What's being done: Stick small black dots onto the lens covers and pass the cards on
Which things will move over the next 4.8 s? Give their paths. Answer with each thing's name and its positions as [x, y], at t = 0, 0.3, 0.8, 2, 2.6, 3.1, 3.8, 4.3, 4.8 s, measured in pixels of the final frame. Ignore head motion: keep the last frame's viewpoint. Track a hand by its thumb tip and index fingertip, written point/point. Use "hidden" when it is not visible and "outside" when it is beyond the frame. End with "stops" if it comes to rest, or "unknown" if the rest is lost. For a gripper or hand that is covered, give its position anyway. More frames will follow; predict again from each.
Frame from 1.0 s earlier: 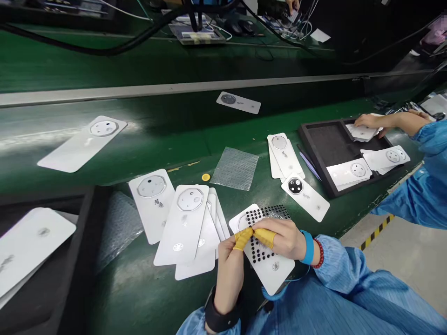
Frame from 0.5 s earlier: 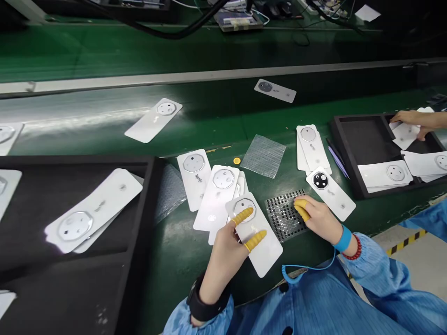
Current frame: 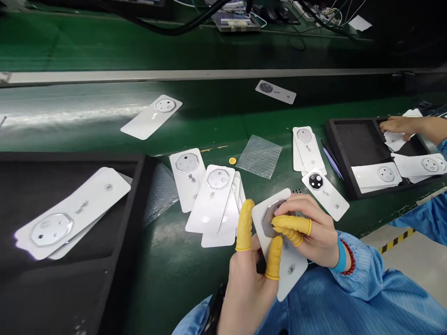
white phone back cover: [281, 242] [282, 241] [286, 240] [288, 246] [291, 257] [288, 255] [282, 257] [283, 259] [284, 254]
left hand: [279, 243]/[244, 201] [281, 245]/[258, 206] [283, 258]/[273, 219] [279, 248]/[282, 214] [277, 252]/[287, 223] [280, 251]/[291, 239] [279, 244]/[279, 238] [279, 240]/[273, 224] [276, 241]/[275, 227]
right hand: [280, 228]/[271, 228] [283, 227]/[279, 227] [284, 233]/[290, 190] [279, 232]/[280, 202] [284, 232]/[278, 205] [281, 236]/[275, 208] [284, 232]/[268, 211] [275, 244]/[274, 203] [281, 230]/[276, 228]

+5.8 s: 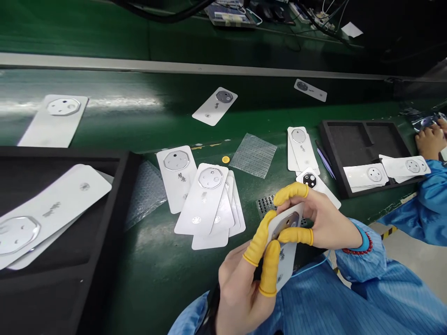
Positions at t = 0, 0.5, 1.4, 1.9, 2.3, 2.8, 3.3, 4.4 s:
white phone back cover: [285, 246] [288, 260] [289, 258] [290, 255] [291, 252] [292, 270] [293, 270] [298, 265]
left hand: [270, 257]/[281, 231] [275, 250]/[290, 244] [271, 262]/[283, 246] [271, 272]/[283, 234] [275, 275]/[282, 241] [275, 266]/[283, 254] [280, 266]/[287, 249] [290, 246]/[288, 264]
right hand: [276, 243]/[274, 208] [281, 241]/[273, 207] [283, 244]/[276, 210] [288, 253]/[283, 212] [289, 256]/[284, 225] [289, 253]/[278, 222] [286, 248]/[280, 211] [290, 241]/[279, 200]

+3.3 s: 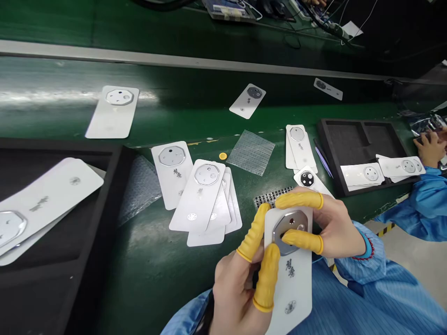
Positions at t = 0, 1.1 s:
left hand: [276, 262]/[283, 245] [286, 243]/[284, 260]
right hand: [282, 244]/[276, 208] [286, 237]/[276, 197]

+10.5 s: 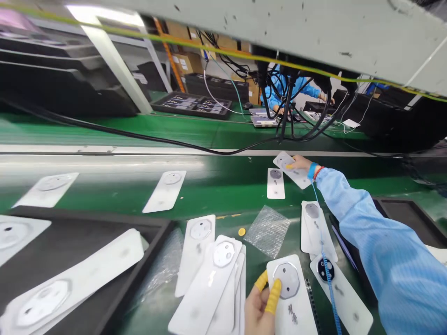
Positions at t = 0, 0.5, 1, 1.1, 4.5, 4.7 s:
white phone back cover: [292, 302] outside hidden hidden hidden hidden
white phone back cover: [293, 170] [215, 216] hidden hidden hidden hidden
white phone back cover: [276, 183] [276, 183] [276, 183] [276, 183] [298, 171] [274, 186]
left hand: [276, 285]/[272, 270] outside unknown
right hand: [286, 160]/[286, 161] [189, 210]/[198, 213] unknown

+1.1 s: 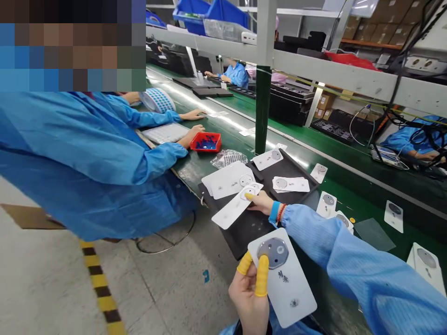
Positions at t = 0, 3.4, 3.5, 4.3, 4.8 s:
clear sheet of black dots: [384, 298] [384, 298] [384, 298] [429, 316] [406, 298]
white phone back cover: [394, 216] [420, 209] [398, 202] [351, 278] [364, 288]
left hand: [264, 258]/[257, 250] [368, 247]/[359, 244] [373, 244]/[354, 226] [381, 268]/[370, 275] [403, 296]/[390, 291]
right hand: [241, 193]/[241, 195] [418, 209]/[420, 209] [408, 225]/[407, 218] outside/[425, 322] [421, 307]/[415, 293]

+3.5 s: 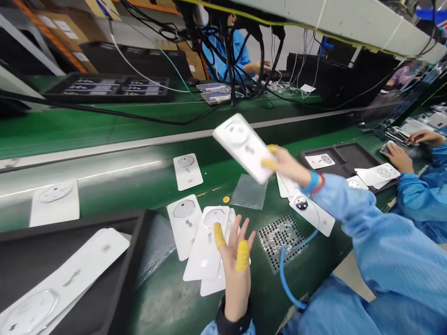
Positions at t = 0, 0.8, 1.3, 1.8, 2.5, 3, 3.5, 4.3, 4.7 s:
clear sheet of black dots: [282, 242] [304, 247] [291, 244] [284, 250] [281, 212] stops
white phone back cover: [245, 148] [275, 246] [286, 237] [284, 241] [264, 244] [285, 241] [289, 234] [283, 227] [280, 240]
left hand: [243, 235]/[227, 218] [268, 233]/[269, 239] [289, 239]/[284, 236] [278, 235]/[277, 248] [263, 241]/[229, 225] [283, 267]/[261, 241] [286, 257]/[276, 233] [285, 252]/[276, 244] [278, 254]/[265, 245]
right hand: [261, 167]/[258, 160] [315, 254]/[304, 254] [298, 239]/[291, 232] [285, 239]/[282, 249] [291, 227]/[288, 227] [287, 240]/[286, 239] [288, 241]/[287, 239] [293, 249]/[288, 243] [291, 248]/[289, 235]

